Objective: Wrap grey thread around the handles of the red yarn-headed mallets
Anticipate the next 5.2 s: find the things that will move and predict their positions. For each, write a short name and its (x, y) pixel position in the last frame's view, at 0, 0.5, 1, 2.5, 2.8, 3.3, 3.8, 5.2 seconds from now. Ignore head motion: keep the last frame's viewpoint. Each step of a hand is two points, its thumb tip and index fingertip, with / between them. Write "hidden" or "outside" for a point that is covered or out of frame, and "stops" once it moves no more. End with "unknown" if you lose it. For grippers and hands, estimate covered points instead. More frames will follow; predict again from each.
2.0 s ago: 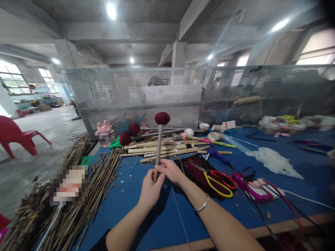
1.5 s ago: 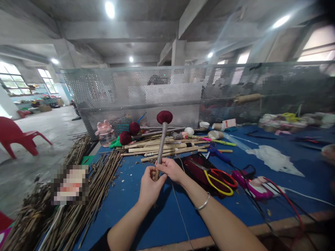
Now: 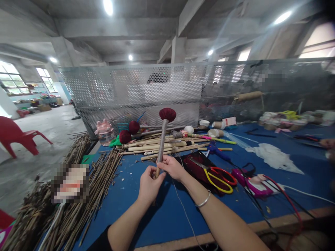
red yarn-headed mallet: (163, 140) (160, 142) (165, 139) (168, 141) (169, 141) (169, 140) (152, 139) (157, 138)
grey thread: (182, 205) (182, 205) (183, 205) (187, 199) (187, 201) (187, 199) (185, 199) (166, 206)
left hand: (165, 173)/(159, 174) (165, 172)/(160, 174) (163, 170)/(161, 173) (159, 167)/(162, 174) (164, 171)/(159, 172) (162, 171)/(160, 174) unknown
right hand: (156, 165)/(157, 163) (157, 165)/(158, 163) (156, 164)/(158, 162) (160, 162)/(161, 160) (159, 163)/(160, 160) (158, 164)/(160, 161) (154, 170)/(156, 168) (154, 158)/(153, 163)

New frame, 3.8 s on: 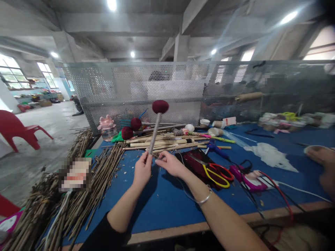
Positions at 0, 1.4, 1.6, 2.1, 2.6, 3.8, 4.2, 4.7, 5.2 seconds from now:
red yarn-headed mallet: (154, 135) (159, 134) (157, 133) (160, 135) (161, 135) (165, 135) stops
grey thread: (184, 191) (166, 197) (167, 196) (167, 194) (168, 191) (168, 192) (167, 194) (167, 197) (167, 198)
right hand: (155, 164)/(158, 162) (155, 153)/(154, 158) (155, 154)/(155, 158) (156, 155)/(153, 155) (158, 153)/(155, 154) stops

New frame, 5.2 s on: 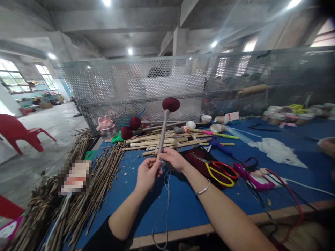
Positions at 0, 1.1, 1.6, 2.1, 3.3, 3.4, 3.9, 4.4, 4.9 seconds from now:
grey thread: (168, 199) (168, 200) (168, 196) (166, 197) (167, 194) (167, 195) (167, 195) (166, 194) (166, 191)

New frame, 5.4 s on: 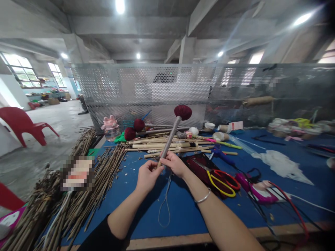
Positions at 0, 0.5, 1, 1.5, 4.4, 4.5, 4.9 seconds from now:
red yarn-headed mallet: (171, 137) (169, 138) (168, 138) (166, 137) (161, 145) (161, 141) (163, 140)
grey thread: (166, 195) (170, 194) (169, 191) (169, 188) (172, 185) stops
left hand: (164, 167)/(159, 168) (165, 168)/(160, 167) (161, 162)/(164, 170) (159, 162)/(159, 158) (161, 161)/(161, 164) stops

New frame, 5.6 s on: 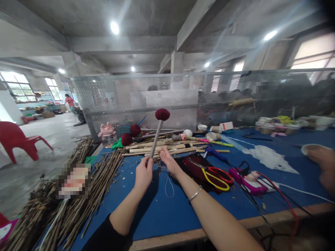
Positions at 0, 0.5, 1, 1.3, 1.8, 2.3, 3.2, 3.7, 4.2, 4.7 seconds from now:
red yarn-headed mallet: (156, 138) (159, 140) (155, 139) (161, 142) (157, 144) (163, 141) (153, 149) (159, 147) (160, 145) (160, 138)
left hand: (153, 159)/(153, 159) (155, 161)/(155, 161) (158, 161)/(155, 163) (159, 162)/(159, 166) (159, 163)/(159, 165) (159, 166)/(157, 165) (164, 171)/(160, 173) (162, 172)/(161, 168) (164, 170)/(160, 168) (161, 165)/(160, 166)
right hand: (160, 154)/(158, 149) (154, 159)/(155, 159) (155, 159)/(155, 159) (156, 161)/(156, 161) (156, 161)/(156, 161) (156, 163)/(156, 163) (155, 165)/(156, 165) (157, 163)/(156, 163) (157, 163)/(157, 162) (158, 161)/(156, 160)

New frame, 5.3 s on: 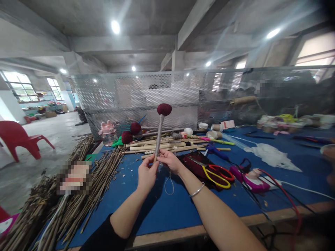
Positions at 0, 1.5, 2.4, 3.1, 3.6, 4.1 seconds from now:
left hand: (160, 160)/(157, 157) (158, 159)/(156, 161) (160, 166)/(157, 164) (165, 170)/(159, 166) (164, 172)/(161, 171) (160, 167)/(159, 165)

